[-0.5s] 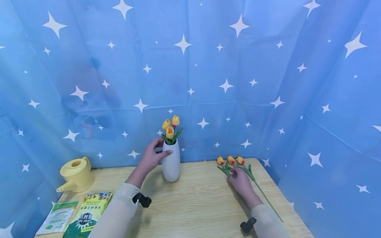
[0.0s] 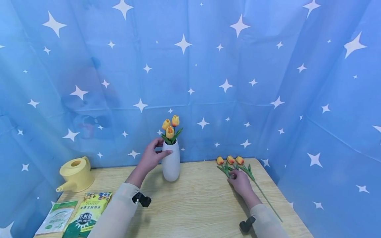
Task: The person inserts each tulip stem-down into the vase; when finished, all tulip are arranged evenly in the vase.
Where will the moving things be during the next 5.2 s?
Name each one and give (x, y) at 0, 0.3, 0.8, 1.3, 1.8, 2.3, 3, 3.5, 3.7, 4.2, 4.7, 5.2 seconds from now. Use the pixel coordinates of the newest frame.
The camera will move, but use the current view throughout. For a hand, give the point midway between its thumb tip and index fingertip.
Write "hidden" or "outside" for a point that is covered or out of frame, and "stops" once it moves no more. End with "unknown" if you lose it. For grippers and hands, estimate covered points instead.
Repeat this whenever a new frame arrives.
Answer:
yellow-orange tulip: (226, 171) (226, 171) (224, 170) (221, 165) (219, 157) (223, 152) (227, 140) (231, 128) (233, 123) (228, 115) (208, 115) (193, 120)
right hand: (233, 177) (234, 178) (233, 176) (230, 172) (225, 167) (222, 161) (223, 146) (224, 132) (226, 127) (219, 120) (202, 121) (190, 127)

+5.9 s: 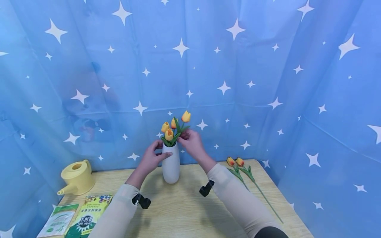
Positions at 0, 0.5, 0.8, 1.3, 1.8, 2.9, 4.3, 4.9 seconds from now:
right hand: (182, 137) (181, 136) (180, 138) (179, 140) (181, 141) (208, 153) (244, 172) (246, 178)

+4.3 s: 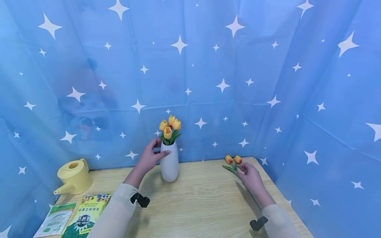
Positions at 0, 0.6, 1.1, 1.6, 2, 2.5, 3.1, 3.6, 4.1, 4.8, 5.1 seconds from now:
yellow-orange tulip: (235, 170) (235, 170) (236, 171) (233, 170) (230, 161) (228, 149) (232, 147) (232, 143) (232, 133) (227, 122) (226, 119)
right hand: (242, 170) (244, 176) (244, 177) (243, 177) (240, 171) (235, 162) (230, 154) (228, 148) (226, 136) (218, 124) (217, 122)

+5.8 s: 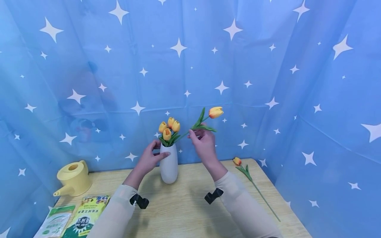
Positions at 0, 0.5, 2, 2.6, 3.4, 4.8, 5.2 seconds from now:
yellow-orange tulip: (200, 125) (188, 130) (173, 136) stops
right hand: (195, 130) (185, 136) (175, 143) (174, 144) (184, 148) (243, 166) (252, 169)

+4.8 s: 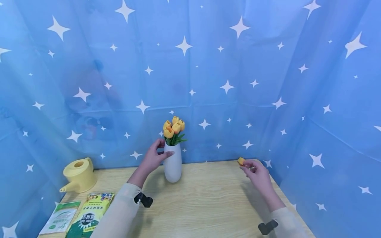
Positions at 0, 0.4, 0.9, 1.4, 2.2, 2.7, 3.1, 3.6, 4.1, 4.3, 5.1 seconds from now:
yellow-orange tulip: (243, 165) (243, 165) (243, 165) (252, 174) (250, 173) (243, 160) (237, 152) (232, 147) (231, 145) (231, 142) (232, 123)
right hand: (248, 166) (257, 170) (259, 177) (259, 179) (259, 178) (250, 168) (243, 162) (234, 156) (228, 150) (228, 145) (224, 126)

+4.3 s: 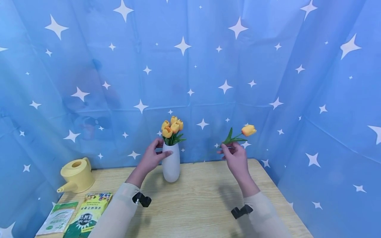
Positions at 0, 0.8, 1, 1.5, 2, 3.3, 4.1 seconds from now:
yellow-orange tulip: (230, 140) (230, 122) (225, 121) (211, 117) (192, 126) (182, 130) (179, 136)
right hand: (226, 145) (223, 126) (218, 126) (205, 124) (191, 133) (183, 134) (179, 141)

